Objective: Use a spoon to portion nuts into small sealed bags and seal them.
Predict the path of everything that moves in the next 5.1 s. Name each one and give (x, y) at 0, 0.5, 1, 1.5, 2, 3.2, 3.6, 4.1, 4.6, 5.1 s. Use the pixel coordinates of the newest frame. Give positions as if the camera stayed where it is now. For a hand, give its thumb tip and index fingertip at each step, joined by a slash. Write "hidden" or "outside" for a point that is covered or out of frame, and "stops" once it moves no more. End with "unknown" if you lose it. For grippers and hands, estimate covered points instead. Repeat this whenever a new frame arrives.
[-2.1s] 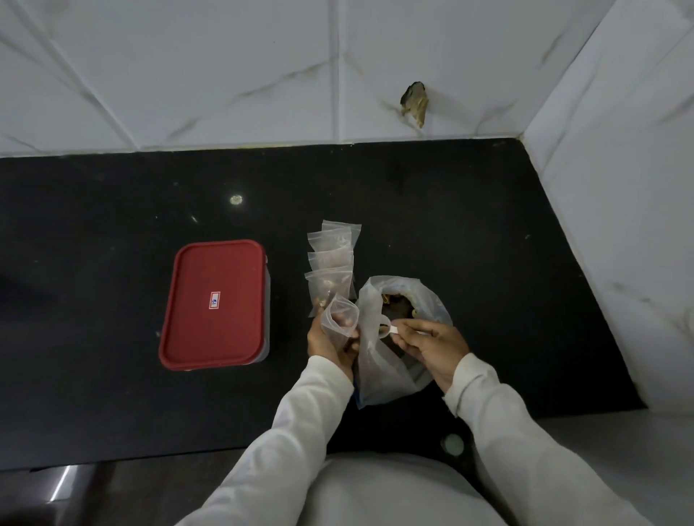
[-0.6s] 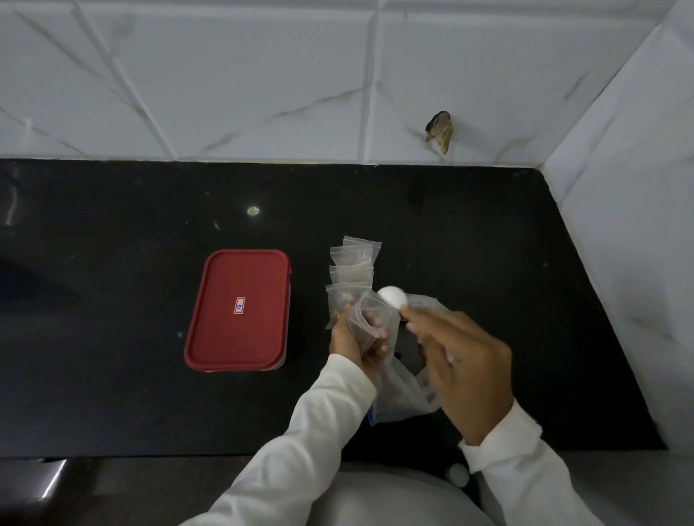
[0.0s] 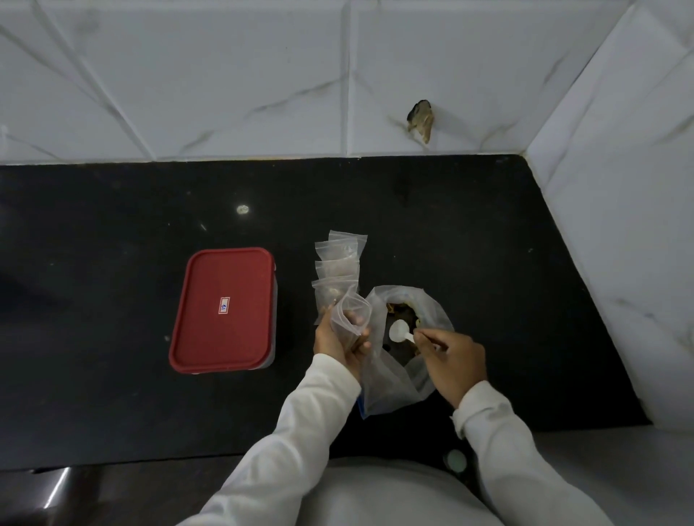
white plastic measuring spoon: (413, 338) (388, 342) (388, 342) (388, 342) (388, 342) (388, 342) (388, 342) (388, 342) (400, 341) (407, 340)
small clear zip bag: (350, 319) (353, 313) (350, 314) (353, 304) (367, 278) (364, 288) (360, 295) (354, 301) (344, 308) (340, 313)
left hand: (337, 309)/(354, 311) (328, 294)/(350, 304) (314, 294)/(335, 304) (316, 280)/(342, 294) (348, 269)/(352, 264) (362, 271)/(359, 269) (342, 271)/(350, 278) (333, 277)/(344, 283) (329, 293)/(334, 296) (330, 306)/(310, 278)
right hand: (418, 336)/(413, 331) (364, 334)/(366, 316) (370, 324)/(371, 320) (366, 296)/(367, 295) (383, 259)/(379, 258) (371, 268)/(385, 245) (370, 271)/(391, 250) (374, 279)/(386, 265) (353, 296)/(354, 288) (357, 292)/(359, 280)

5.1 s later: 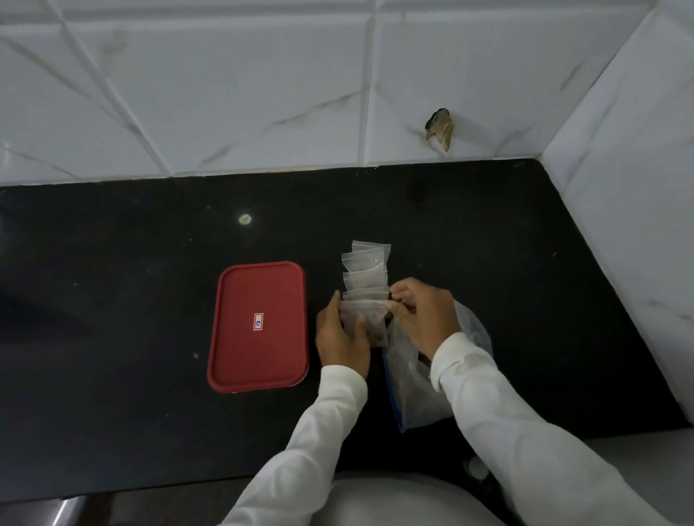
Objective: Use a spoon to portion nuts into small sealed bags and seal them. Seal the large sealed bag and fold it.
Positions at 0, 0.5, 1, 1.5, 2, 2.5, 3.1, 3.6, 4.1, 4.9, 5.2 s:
white plastic measuring spoon: (466, 354) (464, 351) (478, 341) (554, 324) (552, 330) (582, 332) (553, 338) stops
large blue-zip bag of nuts: (420, 368) (420, 368) (420, 368) (420, 368) (420, 368) (420, 368) (430, 359) (426, 356) (440, 356) (450, 351) (449, 342)
left hand: (362, 318)/(339, 290) (384, 322)/(370, 288) (441, 343)/(443, 332) (491, 312)/(492, 303) (527, 347)/(521, 325) (537, 339)/(543, 320) (391, 343)/(400, 339) (411, 331)/(411, 330) (402, 363)/(394, 356) (426, 288)/(428, 313) (450, 277)/(417, 305)
right hand: (389, 303)/(390, 290) (464, 351)/(462, 344) (449, 351)/(447, 346) (512, 333)/(506, 324) (527, 341)/(521, 334) (539, 329)/(532, 324) (478, 341)/(466, 343) (457, 332)/(446, 335) (482, 324)/(461, 326) (482, 336)/(473, 331) (472, 306)/(469, 315)

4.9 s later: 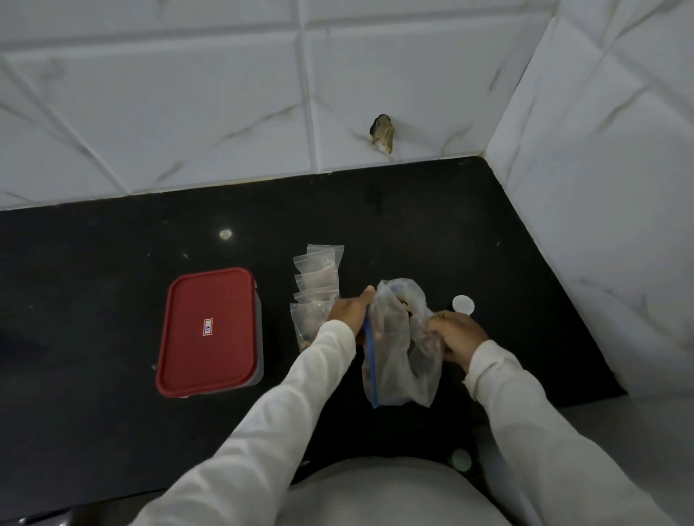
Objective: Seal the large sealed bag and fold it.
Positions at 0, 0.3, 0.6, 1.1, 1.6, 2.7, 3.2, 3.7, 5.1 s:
large blue-zip bag of nuts: (401, 343) (402, 334) (402, 331) (404, 323) (403, 318) (410, 315) (388, 290) (390, 297) (420, 271)
left hand: (370, 283)/(376, 307) (392, 272)/(370, 302) (373, 279)/(387, 276) (382, 269)/(387, 262) (400, 262)/(401, 254) (376, 371)/(370, 369) (325, 292)/(317, 291) (320, 268)/(317, 250) (367, 225)/(360, 219)
right hand: (426, 325)/(419, 321) (414, 297)/(415, 306) (425, 305)/(429, 295) (424, 286)/(427, 274) (419, 272)/(413, 261) (457, 265)/(453, 249) (467, 258)/(463, 252) (496, 268)/(475, 246) (522, 246)/(530, 246)

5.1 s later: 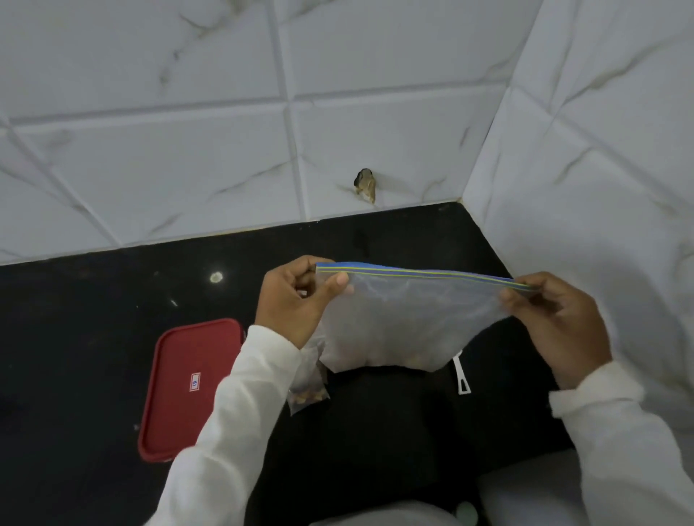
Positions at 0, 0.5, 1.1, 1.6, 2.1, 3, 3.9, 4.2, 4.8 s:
large blue-zip bag of nuts: (401, 320) (411, 327) (434, 334) (424, 338) (416, 337) (421, 335) (408, 326) (398, 327) (394, 325)
left hand: (349, 276)/(344, 270) (351, 289)/(336, 272) (439, 304)/(431, 283) (465, 292)/(466, 294) (435, 313)/(455, 290) (463, 262)/(451, 275) (351, 287)/(357, 283) (325, 296)/(311, 298) (320, 294)/(317, 289)
right hand: (497, 290)/(503, 290) (511, 290)/(503, 282) (483, 302)/(498, 280) (485, 301)/(492, 285) (487, 295)/(494, 276) (483, 273)/(482, 260) (494, 269)/(491, 264) (497, 264)/(486, 269) (494, 276)/(483, 280)

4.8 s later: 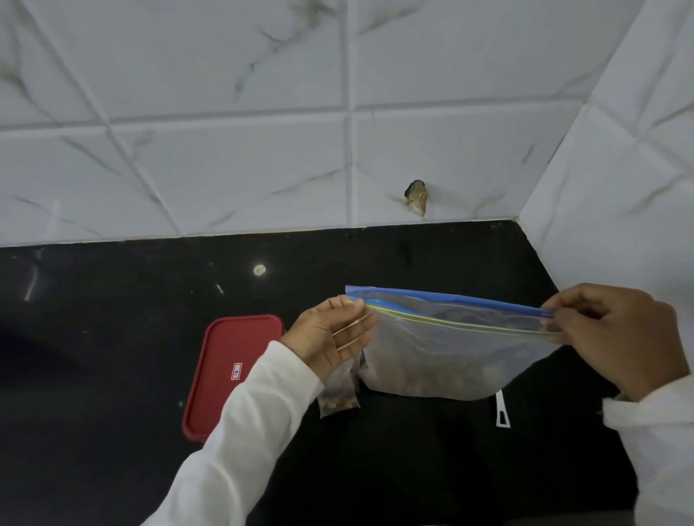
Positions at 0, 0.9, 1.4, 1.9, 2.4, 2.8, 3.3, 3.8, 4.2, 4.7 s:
large blue-zip bag of nuts: (437, 347) (449, 357) (451, 356) (445, 356) (450, 357) (450, 358) (452, 359) (435, 355) (448, 358) (446, 356)
left hand: (365, 306)/(362, 301) (505, 331)/(491, 318) (510, 308)/(493, 304) (517, 317)/(503, 325) (526, 318)/(505, 313) (518, 322)/(501, 320) (508, 317)/(506, 316) (520, 316)/(518, 297) (485, 317)/(484, 291) (454, 317)/(453, 309)
right hand: (553, 310)/(541, 313) (555, 319)/(539, 306) (539, 326)/(540, 306) (535, 327)/(542, 306) (537, 323)/(543, 315) (538, 323)/(553, 308) (536, 312)/(538, 303) (527, 311)/(525, 305) (534, 307)/(530, 305) (536, 308)/(535, 307)

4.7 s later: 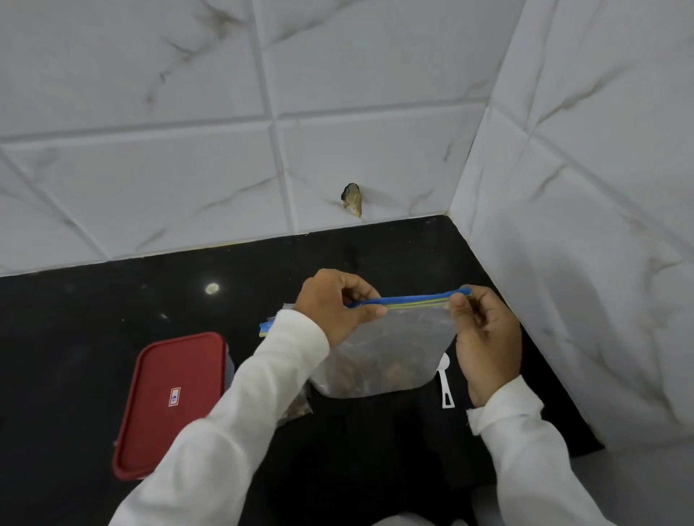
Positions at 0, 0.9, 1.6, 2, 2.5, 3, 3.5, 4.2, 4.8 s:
large blue-zip bag of nuts: (380, 348) (370, 344) (367, 342) (367, 348) (371, 355) (378, 361) (370, 384) (378, 390) (378, 393)
left hand: (384, 310)/(382, 302) (313, 306)/(306, 294) (293, 302)/(291, 293) (285, 302)/(267, 296) (308, 326)/(304, 311) (311, 330)/(311, 346) (321, 360)/(332, 359) (373, 405)/(369, 399) (361, 412)/(366, 400)
right hand: (454, 292)/(453, 291) (460, 287)/(452, 293) (466, 284)/(457, 289) (461, 285)/(473, 284) (446, 327)/(451, 307) (450, 321)/(450, 336) (404, 417)/(392, 379) (398, 436)/(394, 413) (388, 443)/(392, 408)

